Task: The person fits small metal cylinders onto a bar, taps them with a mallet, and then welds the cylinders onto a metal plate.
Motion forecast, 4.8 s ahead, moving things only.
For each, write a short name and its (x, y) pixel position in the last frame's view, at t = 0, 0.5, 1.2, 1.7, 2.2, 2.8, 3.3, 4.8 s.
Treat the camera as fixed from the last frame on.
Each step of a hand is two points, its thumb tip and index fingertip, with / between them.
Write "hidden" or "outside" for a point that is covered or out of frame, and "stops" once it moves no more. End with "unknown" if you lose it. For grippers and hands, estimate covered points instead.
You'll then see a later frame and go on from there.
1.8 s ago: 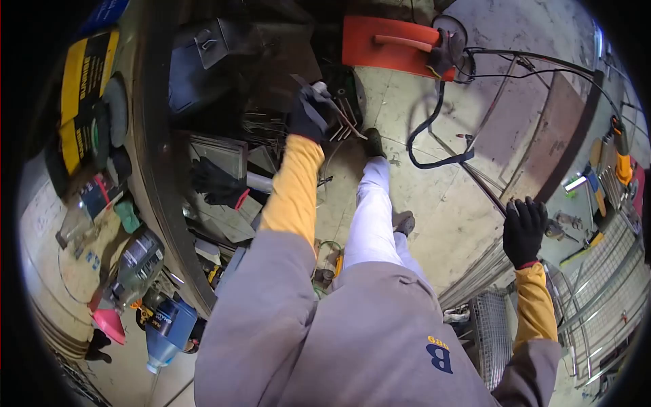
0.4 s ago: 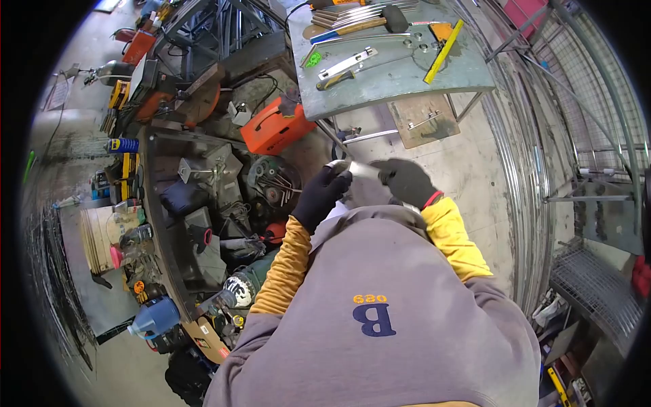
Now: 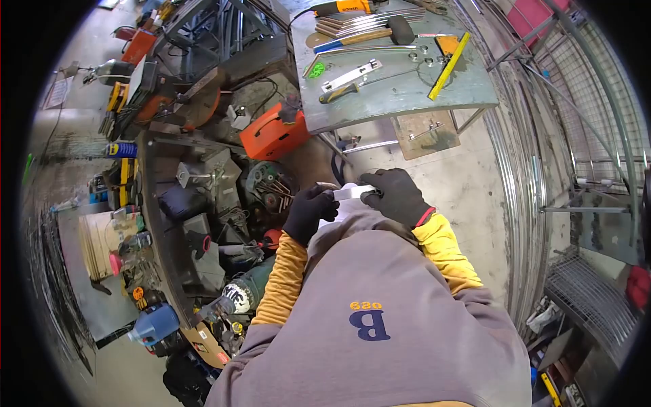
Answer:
plain flat metal strip: (351, 190) (389, 130) (378, 85) (365, 93) (349, 91) (343, 88) (354, 87) (357, 94)
metal plate with attached cylinders: (351, 75) (351, 75) (351, 75) (351, 75) (351, 77) (348, 86) (357, 85) (358, 87)
hand file with black and yellow handle: (342, 92) (342, 92) (298, 88) (316, 42) stops
left hand: (331, 193)/(338, 190) (329, 104)/(322, 86) (287, 95)/(288, 89) (303, 50)/(301, 43) (317, 92)/(307, 71) (327, 95)/(322, 76) (329, 96)/(322, 74) (317, 96)/(318, 74)
right hand: (368, 195)/(362, 183) (396, 145)/(401, 130) (384, 97)/(390, 88) (375, 100)/(379, 92) (371, 82)/(368, 53) (364, 87)/(365, 64) (378, 86)/(384, 70) (384, 90)/(392, 74)

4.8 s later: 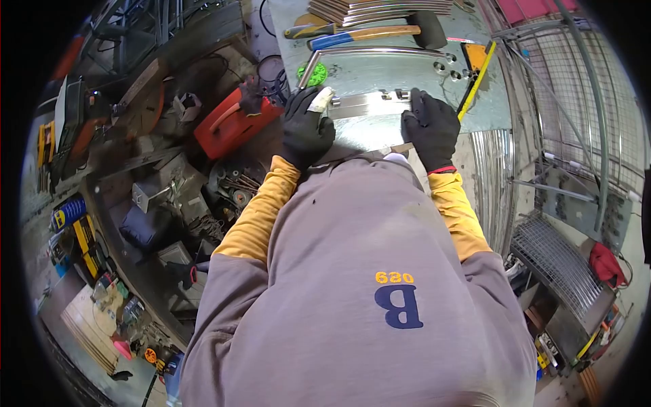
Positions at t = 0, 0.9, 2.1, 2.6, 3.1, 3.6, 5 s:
left hand: (324, 118)/(329, 90) (320, 116)/(332, 92) (325, 117)/(315, 102) (324, 116)/(315, 101) (313, 114)/(313, 100) (330, 117)/(320, 99) (326, 116)/(322, 99)
right hand: (409, 114)/(422, 96) (419, 108)/(421, 97) stops

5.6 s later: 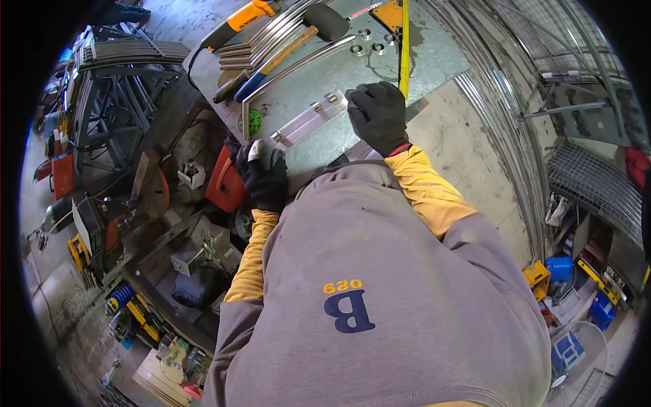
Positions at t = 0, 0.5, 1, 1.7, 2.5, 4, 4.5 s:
right hand: (354, 106)/(352, 95) (355, 105)/(354, 96) (354, 104)/(354, 95) (353, 105)/(352, 96) (347, 108)/(346, 95) (342, 108)/(346, 94) (342, 108)/(346, 95)

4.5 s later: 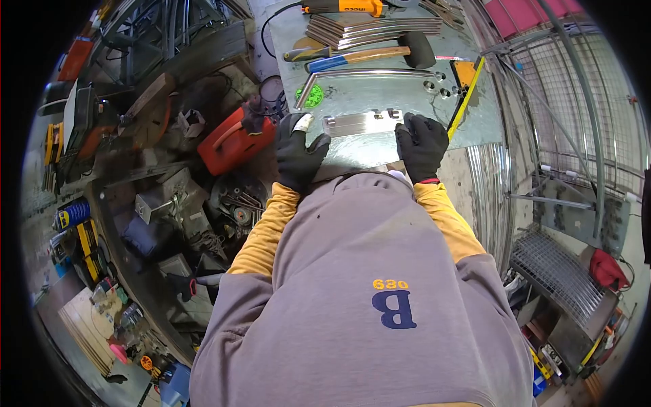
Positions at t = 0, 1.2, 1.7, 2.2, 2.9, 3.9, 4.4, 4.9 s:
left hand: (326, 137)/(311, 117) (326, 137)/(311, 116) (326, 136)/(311, 116) (321, 135)/(308, 116) (304, 133)/(304, 118) (322, 136)/(314, 116) stops

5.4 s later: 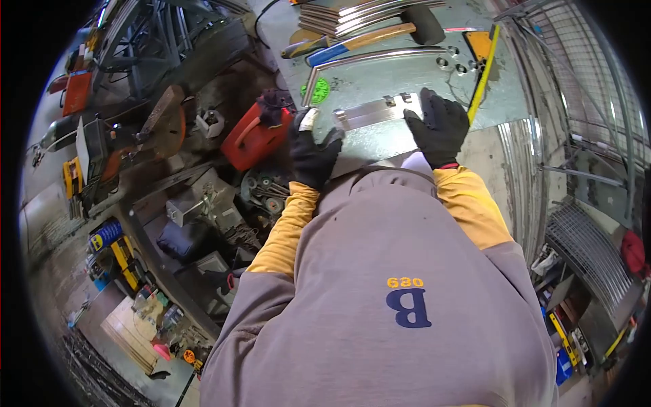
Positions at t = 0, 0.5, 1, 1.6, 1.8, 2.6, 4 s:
small metal cylinder: (442, 63) (442, 63) (442, 63) hidden hidden (467, 121) (394, 173)
left hand: (337, 132)/(316, 111) (305, 126)/(298, 114) (429, 68)/(433, 50) (448, 69)/(443, 54) (452, 65)/(444, 55) (515, 137)/(516, 120) (385, 211)/(386, 192)
right hand: (407, 113)/(427, 96) (476, 166)/(484, 155) (448, 233)/(447, 227) (462, 208)/(461, 202) (458, 213)/(455, 212) (535, 132)/(513, 129) (395, 195)/(388, 160)

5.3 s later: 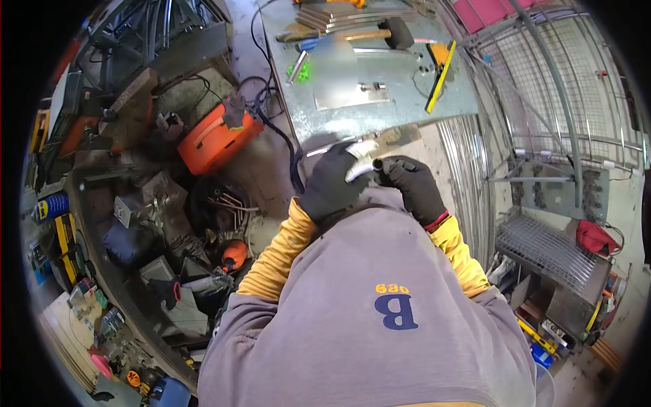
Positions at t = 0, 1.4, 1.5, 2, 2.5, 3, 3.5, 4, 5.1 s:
small metal cylinder: (377, 164) (363, 142) (341, 143) (308, 142) (315, 148) (306, 143) (302, 136) (345, 110) (334, 102)
welding torch with cable: hidden hidden hidden (291, 139) (313, 137) (313, 130) (207, 119) (226, 21) (313, 67)
left hand: (368, 172)/(369, 146) (261, 185)/(264, 183) (254, 190)/(257, 187) (274, 145)/(276, 145) (321, 140)/(317, 137) (312, 139)/(310, 131) (218, 148)/(222, 147) (226, 71)/(224, 62) (303, 97)/(301, 97)
right hand: (388, 166)/(379, 167) (371, 139)/(360, 139) (349, 143)/(340, 142) (311, 142)/(310, 140) (317, 147)/(318, 143) (308, 143)/(310, 140) (305, 139)/(304, 130) (349, 118)/(352, 110) (337, 106)/(340, 105)

